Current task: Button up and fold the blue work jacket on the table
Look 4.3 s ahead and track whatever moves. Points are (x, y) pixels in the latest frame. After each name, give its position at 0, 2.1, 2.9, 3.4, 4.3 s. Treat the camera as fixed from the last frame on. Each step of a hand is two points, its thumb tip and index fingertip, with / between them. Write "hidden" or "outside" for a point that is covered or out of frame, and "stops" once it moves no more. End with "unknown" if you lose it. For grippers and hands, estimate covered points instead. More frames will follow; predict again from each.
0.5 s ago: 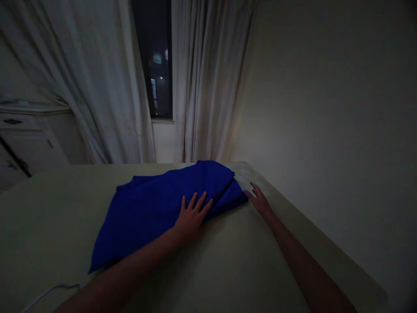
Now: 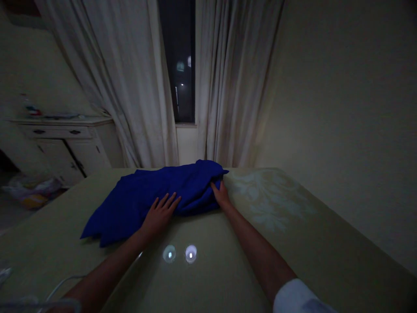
blue work trousers: (156, 196) (129, 192) stops
blue work jacket with neon stripes: hidden (195, 277) (243, 204) (269, 300) (252, 286)
left hand: (166, 211)/(180, 198) (163, 225)/(160, 223) (209, 175)/(206, 176) (185, 296)/(191, 278) outside/(224, 287)
right hand: (211, 181)/(215, 176) (258, 233)/(256, 227) (292, 187)/(290, 187) outside (245, 164)/(241, 161)

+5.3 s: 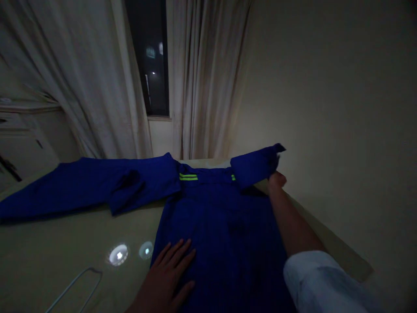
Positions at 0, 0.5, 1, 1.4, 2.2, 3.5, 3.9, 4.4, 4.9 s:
blue work jacket with neon stripes: (220, 239) (221, 239) (221, 234) (212, 233) (212, 228) (213, 233) (217, 238) (224, 241) (223, 246)
left hand: (191, 283)/(199, 253) (130, 191)/(117, 189) (141, 177)/(138, 172) (171, 212)/(170, 204) (172, 212)/(170, 203) (172, 211)/(170, 204) (172, 212)/(170, 204) (203, 247)/(208, 225) (220, 218)/(226, 208)

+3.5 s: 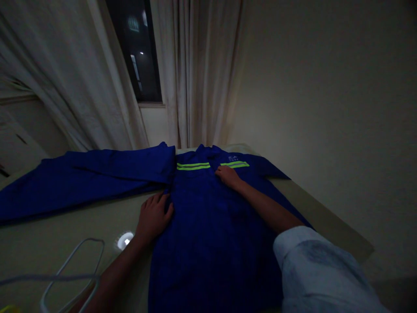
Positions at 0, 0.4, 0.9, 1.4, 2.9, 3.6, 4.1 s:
blue work jacket with neon stripes: (215, 222) (219, 225) (226, 229) (224, 232) (229, 220) stops
left hand: (171, 203)/(169, 195) (172, 204)/(169, 195) (205, 238)/(210, 215) (222, 207)/(228, 196) (238, 252)/(231, 222) (237, 256)/(241, 244) (244, 281)/(253, 279)
right hand: (219, 174)/(217, 176) (229, 198)/(227, 199) (234, 201)/(230, 200) (230, 204)/(227, 204) (273, 301)/(265, 300) (260, 300)/(266, 285) (272, 310)/(269, 301)

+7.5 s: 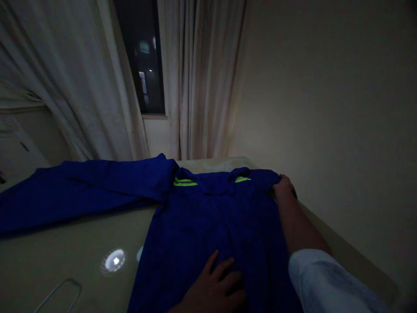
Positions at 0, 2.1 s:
right hand: (265, 169)/(268, 166) (241, 189)/(238, 187)

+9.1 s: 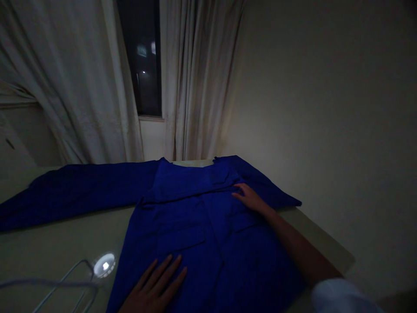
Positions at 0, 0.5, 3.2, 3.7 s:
blue work jacket with neon stripes and large logo: (208, 235) (200, 232) (194, 230) (207, 235)
left hand: (176, 309)/(187, 269) outside/(186, 270) (135, 170)/(130, 165) (199, 206)/(201, 203)
right hand: (234, 192)/(233, 186) (212, 170)/(210, 169) (206, 153)/(207, 145) (218, 216)/(214, 207)

